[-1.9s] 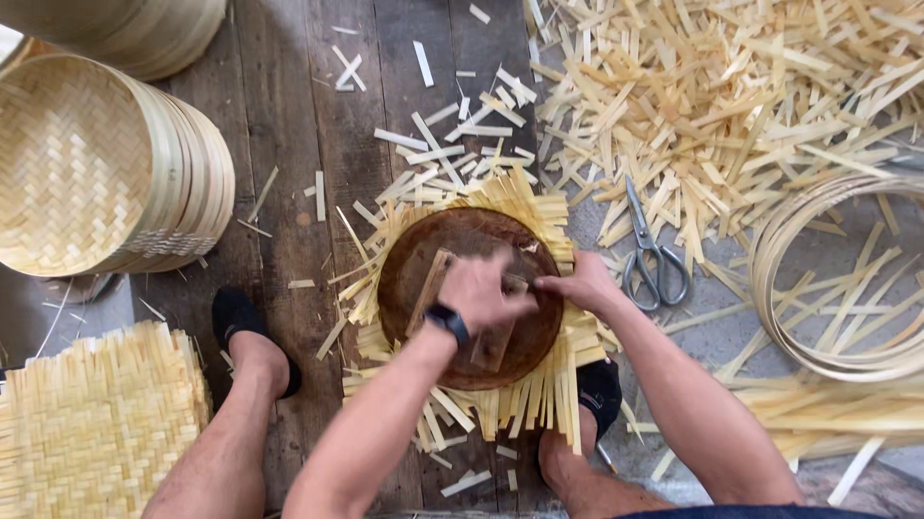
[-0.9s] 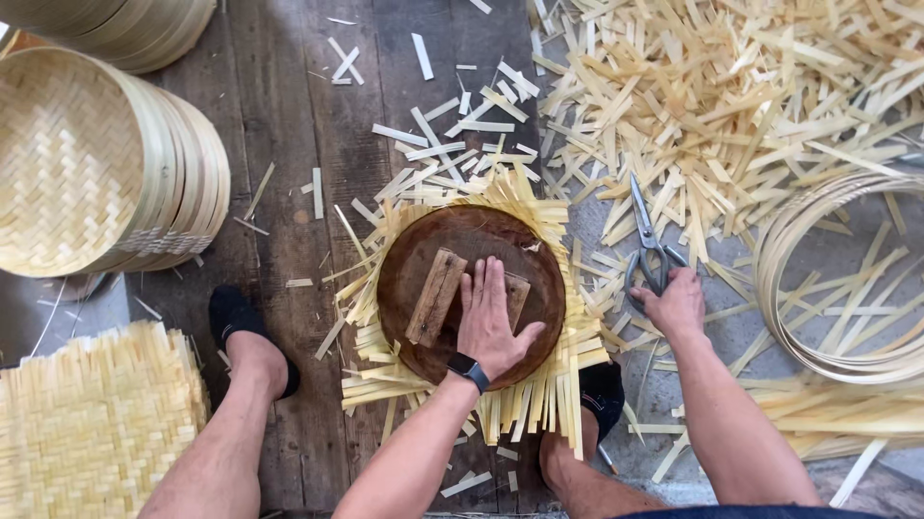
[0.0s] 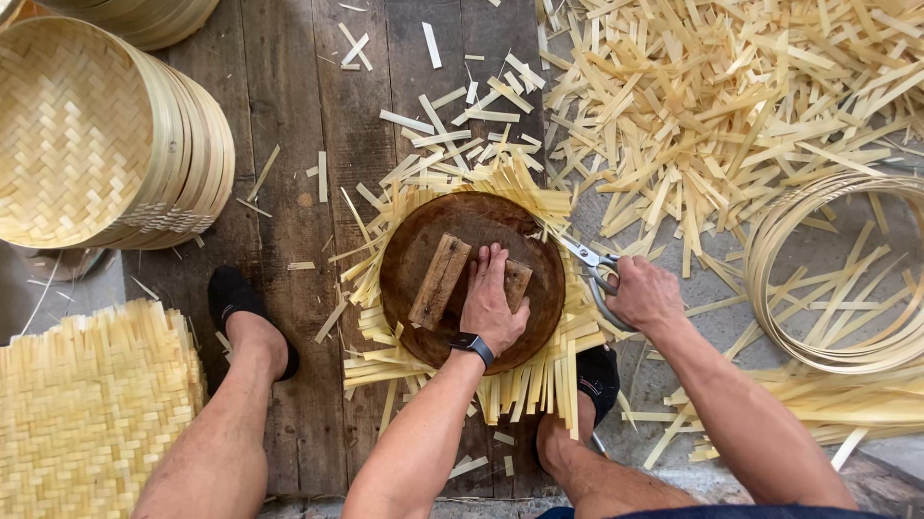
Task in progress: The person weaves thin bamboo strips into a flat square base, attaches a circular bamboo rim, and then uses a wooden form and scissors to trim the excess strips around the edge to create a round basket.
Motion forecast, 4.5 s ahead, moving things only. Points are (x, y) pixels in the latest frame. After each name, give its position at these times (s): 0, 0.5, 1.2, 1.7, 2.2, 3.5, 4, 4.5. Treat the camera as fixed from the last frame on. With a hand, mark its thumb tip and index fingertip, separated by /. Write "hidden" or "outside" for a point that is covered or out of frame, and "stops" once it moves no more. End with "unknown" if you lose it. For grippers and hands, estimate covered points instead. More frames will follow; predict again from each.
metal scissors: (592, 262) (606, 265) (572, 238) (568, 242) (560, 236) (565, 256) (554, 243) (557, 260)
round wooden form with two handles: (474, 283) (480, 284) (482, 287) (475, 287) (472, 289) (474, 300) (473, 303) (469, 309)
round woven bamboo basket: (474, 288) (477, 290) (479, 291) (472, 290) (469, 292) (471, 300) (470, 302) (468, 307)
left hand: (525, 301)/(503, 248) (513, 323)/(521, 267) (498, 343)/(528, 297) (501, 235)/(417, 282) (514, 252)/(418, 270) (534, 324)/(453, 252) (517, 347)/(478, 253) (501, 338)/(496, 266)
right hand: (606, 285)/(624, 280) (618, 277)/(630, 271) (586, 267)/(608, 246) (583, 266)/(606, 245) (574, 263)/(601, 246) (581, 265)/(590, 238) (569, 262)/(586, 235) (574, 264)/(580, 244)

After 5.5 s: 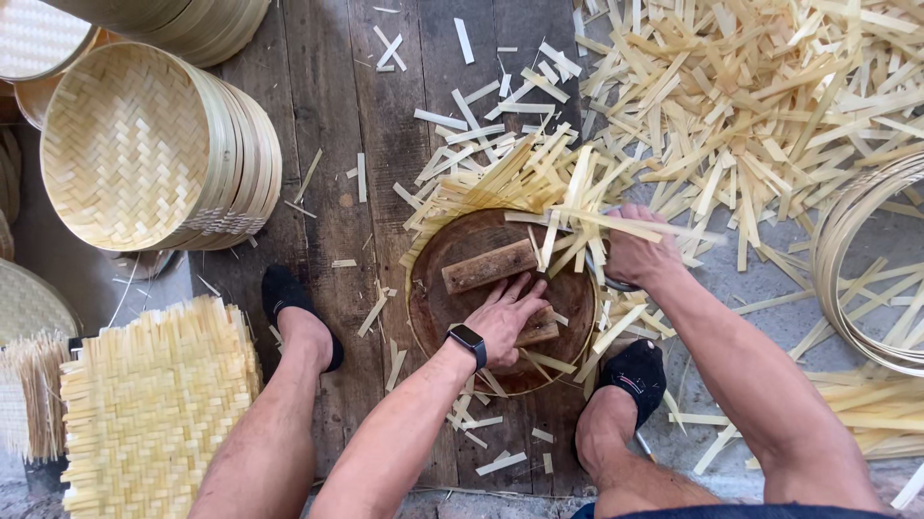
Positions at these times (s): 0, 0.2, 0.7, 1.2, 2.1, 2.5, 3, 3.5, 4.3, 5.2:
metal scissors: (603, 242) (643, 260) (685, 277) (623, 272) (600, 244) (601, 238) (588, 236) (583, 234) (662, 209) (701, 209)
left hand: (508, 348)/(545, 304) (495, 353)/(539, 321) (509, 356)/(538, 320) (522, 240)/(444, 279) (553, 259)/(461, 254) (558, 273)/(470, 244) (564, 295)/(486, 239) (559, 321)/(505, 243) (545, 334)/(526, 258) (557, 221)/(541, 222)
right hand: (611, 251)/(620, 224) (637, 273)/(642, 248) (684, 297)/(707, 292) (641, 286)/(655, 280) (622, 268)/(640, 246) (619, 257)/(633, 253) (607, 258)/(627, 233) (604, 253)/(625, 228) (661, 236)/(685, 237) (593, 295)/(598, 299)

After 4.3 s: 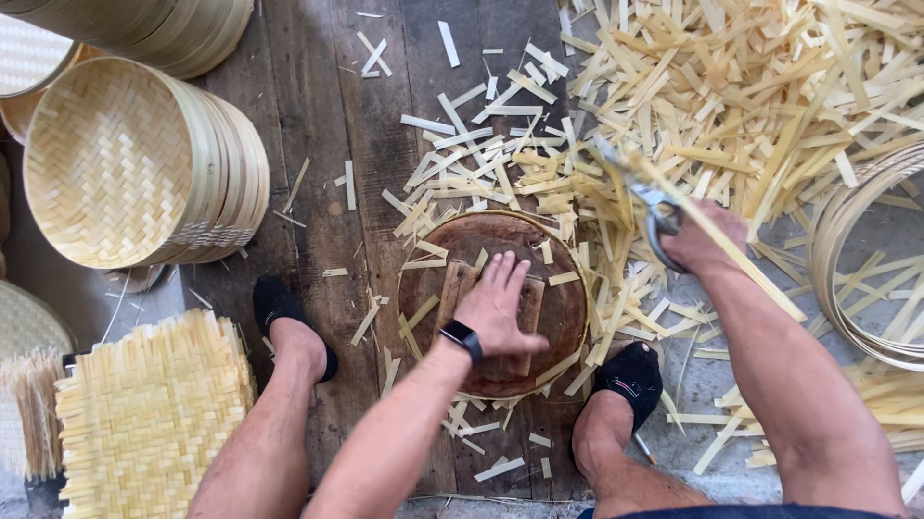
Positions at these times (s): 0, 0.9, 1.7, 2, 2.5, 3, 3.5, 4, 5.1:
metal scissors: (653, 202) (695, 202) stops
round wooden form with two handles: (492, 304) (497, 299) (491, 298) (498, 286) (500, 259) (498, 267) (532, 290) (583, 301) (514, 272)
round woven bamboo basket: (492, 304) (496, 300) (493, 298) (500, 286) (502, 258) (506, 263) (522, 246) (394, 192) (489, 216)
left hand: (539, 334)/(517, 257) (548, 218)/(532, 220) (425, 245)/(414, 245) (419, 318)/(417, 319) (467, 343)/(464, 343) (425, 312)/(428, 312) (471, 357)/(445, 284) (266, 223)/(283, 207) (526, 340)/(536, 305)
right hand: (654, 229)/(679, 229) (587, 291)/(593, 295) (582, 312)/(590, 309) (580, 315)/(587, 307) (583, 307)/(586, 307) (531, 294)/(554, 258) (554, 272)/(544, 242) (634, 290)/(599, 271) (608, 330)/(614, 338)

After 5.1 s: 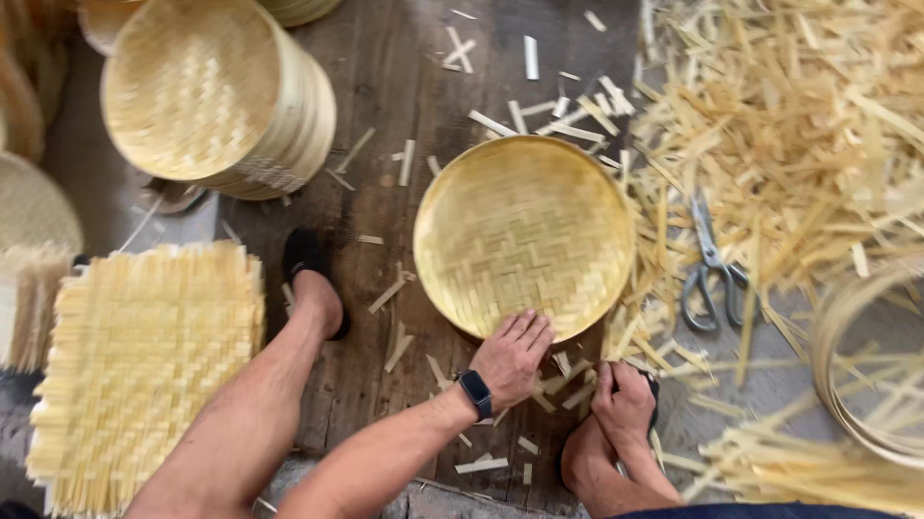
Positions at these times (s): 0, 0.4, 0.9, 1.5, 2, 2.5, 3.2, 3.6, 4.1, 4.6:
round wooden form with two handles: (541, 288) (522, 275) (522, 275) (522, 275) (522, 275) (522, 275) hidden hidden hidden hidden
round woven bamboo basket: (524, 239) (373, 126) (204, 97) stops
square woven bamboo mat: (147, 375) (147, 375) (147, 375) (147, 375) (141, 417) outside (548, 261) (546, 270) (541, 254) (532, 252)
long loose bamboo strip: hidden hidden hidden hidden hidden hidden hidden (672, 265) (747, 251) (764, 371)
left hand: (531, 357)/(547, 328) (340, 239)/(355, 224) (241, 186)/(249, 160) (251, 278)/(223, 240) (224, 395)/(226, 400) outside (540, 351)/(530, 299) (550, 352)/(540, 283) (549, 343)/(540, 276) (566, 330)/(546, 265)
right hand: (603, 368)/(606, 378) (608, 367)/(610, 372) (621, 361)/(618, 357) (622, 366)/(621, 363) (614, 362)/(617, 359) (609, 358)/(609, 351) (645, 363)/(647, 351) (671, 207)/(694, 203) (769, 144)/(782, 152) (737, 390)/(744, 411)

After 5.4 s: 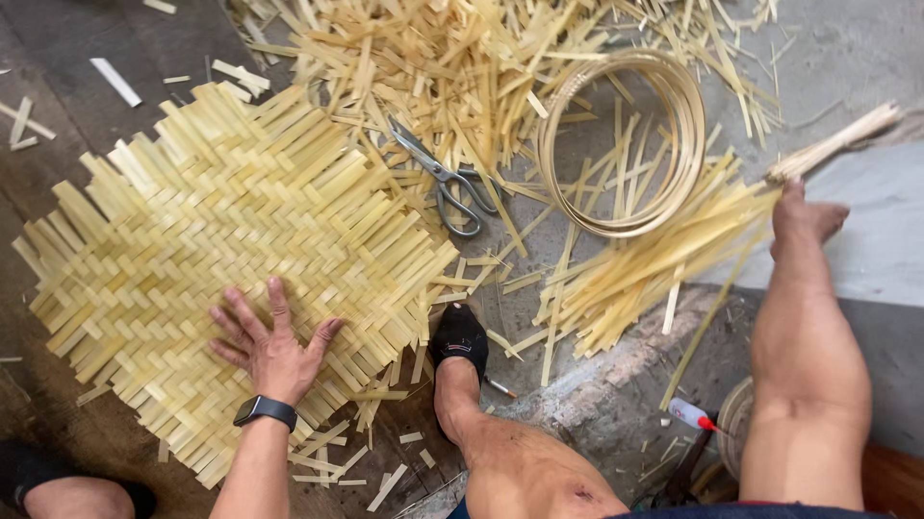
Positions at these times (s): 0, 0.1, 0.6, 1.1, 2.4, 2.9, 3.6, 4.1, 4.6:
square woven bamboo mat: (238, 267) (239, 262) (267, 271) (243, 310) (245, 307) (262, 296) stops
thin bamboo rim hoop: hidden hidden hidden hidden hidden (614, 146) (692, 77) (265, 369) (183, 305)
left hand: (339, 327)/(269, 280) (338, 326)/(271, 278) (354, 326)/(289, 283) (230, 361)/(145, 372) (314, 419)/(283, 342) (314, 407)/(288, 327) (283, 372)/(251, 308) outside/(18, 414) outside
right hand: (791, 180)/(839, 204) (754, 179)/(781, 186) (463, 270)/(467, 256) (331, 323)/(342, 268) (339, 320)/(352, 269) (541, 199)/(555, 188) (641, 145)/(648, 155) (457, 135)/(421, 194) (382, 133)/(362, 196)

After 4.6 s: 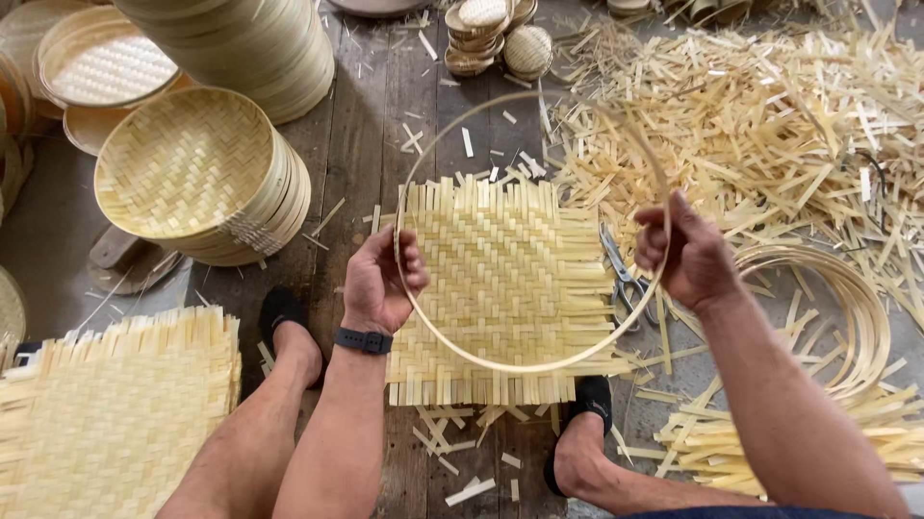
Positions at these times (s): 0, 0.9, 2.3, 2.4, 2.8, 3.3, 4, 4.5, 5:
thin bamboo rim hoop: (533, 231) (518, 303) (475, 292) (475, 294) (476, 293) (479, 304) (496, 307) (496, 317) (486, 320)
left hand: (385, 224)/(405, 242) (386, 239)/(392, 269) (395, 302)/(387, 298) (396, 303)/(388, 297) (395, 311)/(390, 307) (401, 307)/(397, 304) (475, 243)/(472, 225) (483, 232)/(487, 229) (485, 227)/(474, 243)
right hand: (679, 198)/(643, 226) (642, 217)/(633, 247) (551, 295)/(557, 284) (550, 293)/(557, 282) (552, 290)/(559, 291) (561, 295)/(568, 297) (473, 373)/(478, 337) (487, 303)/(488, 274) (504, 222)/(507, 229)

